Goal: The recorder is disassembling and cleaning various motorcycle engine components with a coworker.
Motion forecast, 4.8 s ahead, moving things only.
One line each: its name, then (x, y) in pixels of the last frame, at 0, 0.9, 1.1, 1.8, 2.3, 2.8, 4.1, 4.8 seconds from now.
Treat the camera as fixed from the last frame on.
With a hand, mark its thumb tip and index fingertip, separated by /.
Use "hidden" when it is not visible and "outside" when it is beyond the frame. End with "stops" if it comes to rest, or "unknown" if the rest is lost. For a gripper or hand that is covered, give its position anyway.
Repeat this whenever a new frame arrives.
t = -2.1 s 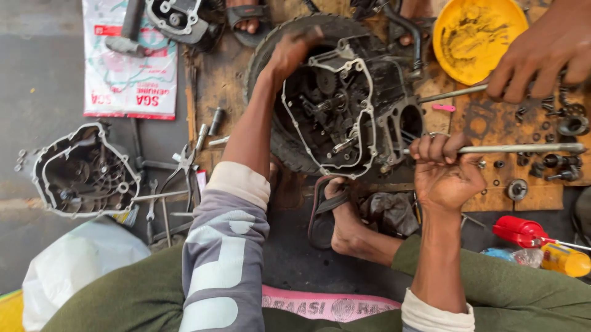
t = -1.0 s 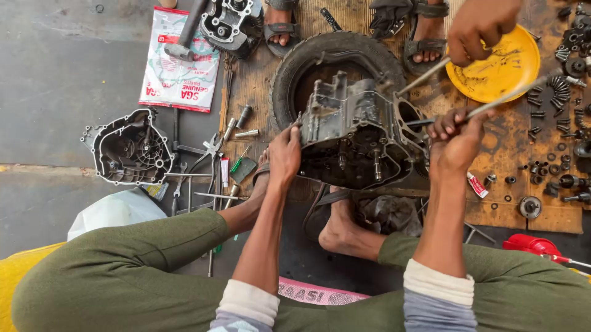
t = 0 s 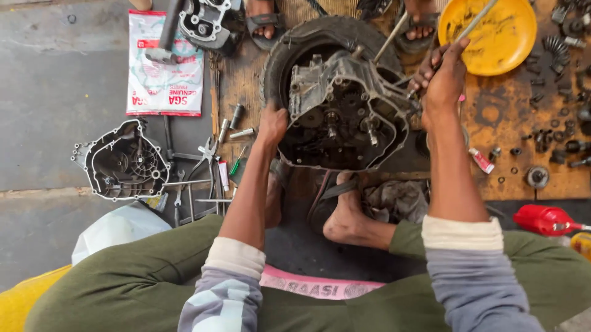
engine crankcase with long studs: (344, 113) (334, 110) (335, 115) (354, 107) stops
grey rag: (397, 200) (397, 200) (397, 200) (392, 197) (401, 198) (400, 201) hidden (509, 311)
left hand: (281, 109)/(280, 108) (305, 78)/(305, 66) (306, 67)/(303, 67) (381, 152)/(375, 149) (369, 209)/(379, 199) (371, 214)/(371, 212) (306, 113)/(303, 107) (391, 221)/(411, 219)
right hand: (467, 42)/(437, 61) (476, 100)/(474, 88) (533, 175)/(505, 146) (409, 198)/(416, 192) (394, 235)/(399, 237) (403, 217)/(405, 219) unknown

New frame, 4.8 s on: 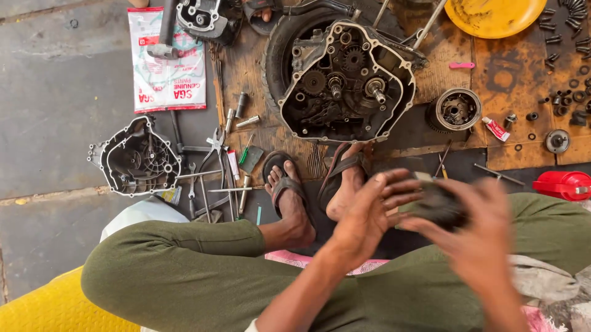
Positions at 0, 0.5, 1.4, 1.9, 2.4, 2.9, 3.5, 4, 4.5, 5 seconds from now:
steel shaft with gear: (438, 205) (312, 129) (297, 117) (300, 115) (302, 114) (319, 152) (312, 139) (305, 125) (303, 101) (308, 95)
left hand: (388, 181)/(409, 179) (302, 113)/(327, 120) (277, 98)/(306, 100) (277, 100)/(304, 103) (286, 96)/(311, 98) (319, 138)/(329, 116) (300, 114)/(316, 117) (290, 120)/(323, 124) (290, 123)/(295, 118) (296, 116)/(298, 112)
right hand: (411, 227)/(441, 179) (307, 172)/(306, 161) (294, 146)/(299, 118) (299, 137)/(303, 117) (300, 155)/(313, 144) (308, 192)/(330, 201) (296, 203)/(310, 191) (288, 162)/(300, 167) (294, 112)/(305, 131) (313, 99)/(311, 126)

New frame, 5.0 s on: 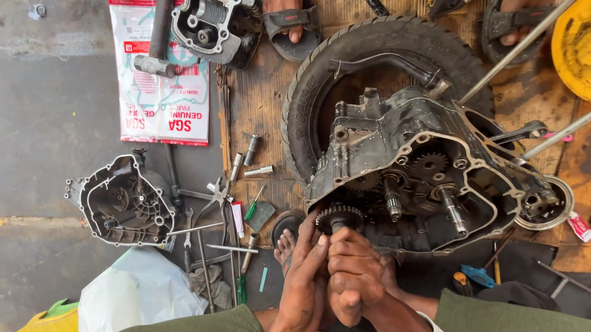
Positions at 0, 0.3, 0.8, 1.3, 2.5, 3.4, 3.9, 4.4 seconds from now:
steel shaft with gear: (339, 219) (341, 211) (336, 205) (337, 208) (334, 201) hidden hidden (332, 233)
left hand: (319, 241)/(321, 212) (320, 241)/(319, 207) (320, 263)/(318, 226) (316, 149)/(316, 137) (318, 152)/(324, 131) (323, 164)/(325, 129) (311, 173)/(313, 154) (346, 263)/(310, 199)
right hand: (353, 292)/(342, 287) (359, 278)/(342, 274) (346, 268)/(337, 268) (350, 268)/(331, 266) (326, 236)/(324, 253) (299, 255)/(317, 258) (301, 272)/(309, 242) (403, 313)/(401, 290)

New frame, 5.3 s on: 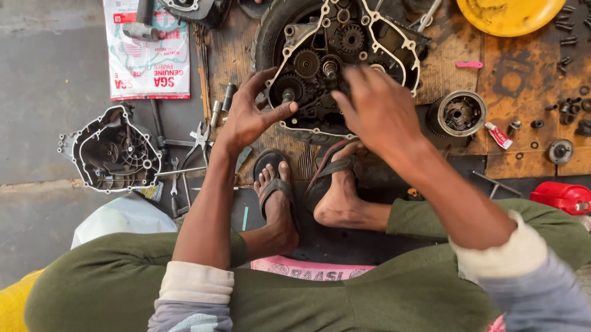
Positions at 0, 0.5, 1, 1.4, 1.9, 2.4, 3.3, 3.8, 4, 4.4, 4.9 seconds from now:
engine crankcase with long studs: (342, 66) (335, 63) (333, 61) (339, 59) (336, 61) (338, 59) (355, 43) (349, 30) (350, 35) (350, 49) (339, 57)
steel shaft with gear: (288, 92) (288, 92) (288, 92) (288, 92) (288, 92) (288, 92) (297, 71) (295, 71) (294, 71) (292, 71) (280, 85)
left hand: (298, 110)/(274, 68) (295, 105)/(274, 65) (294, 98)/(274, 63) (285, 92)/(273, 62) (293, 101)/(273, 66) (291, 96)/(275, 64) (251, 69)/(286, 70) (267, 76)/(285, 66) (277, 82)/(285, 69) (289, 101)/(282, 73) (293, 100)/(275, 69)
right hand: (338, 99)/(350, 83) (325, 67)/(349, 76) (321, 66)/(346, 77) (337, 65)/(333, 49) (316, 63)/(347, 85) (321, 81)/(310, 56) (288, 96)/(290, 109) (277, 115)/(293, 123) (278, 120)/(291, 123) (267, 118)/(284, 120) (321, 99)/(306, 74)

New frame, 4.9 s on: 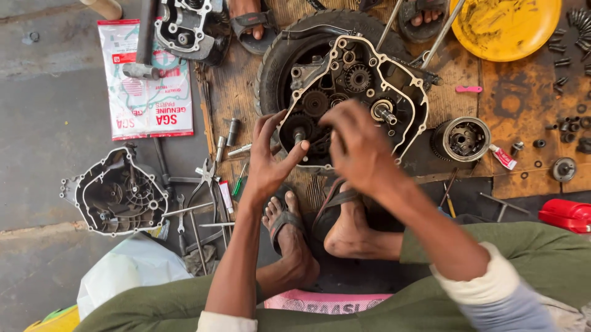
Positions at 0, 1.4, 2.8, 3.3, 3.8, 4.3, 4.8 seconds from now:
engine crankcase with long studs: (353, 103) (352, 104) (351, 104) (351, 105) (346, 122) stops
left hand: (308, 143)/(287, 111) (303, 134)/(284, 106) (305, 132)/(287, 107) (308, 150)/(288, 121) (302, 67)/(309, 76) (298, 84)/(303, 86) (292, 82)/(302, 81)
right hand: (336, 143)/(321, 120) (342, 109)/(355, 107) (351, 37)/(375, 38) (330, 65)/(343, 55) (327, 132)/(336, 111) (357, 159)/(376, 153) (354, 162)/(341, 178)

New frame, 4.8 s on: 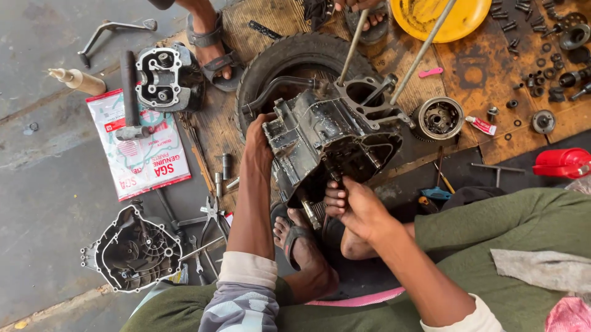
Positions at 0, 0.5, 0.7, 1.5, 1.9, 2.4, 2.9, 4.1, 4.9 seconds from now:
left hand: (271, 117)/(279, 114) (271, 117)/(277, 115) (269, 116)/(277, 113) (269, 116)/(276, 116) (269, 116)/(276, 115) (266, 112)/(274, 109) (269, 111)/(275, 109) (271, 115)/(274, 103) (275, 129)/(277, 122)
right hand: (343, 174)/(336, 191) (331, 175)/(329, 193) (331, 170)/(328, 191) (327, 178)/(333, 165) (331, 171)/(337, 179) (329, 188)/(343, 175) (321, 180)/(342, 178) (376, 57)/(358, 74) (397, 47)/(384, 49)

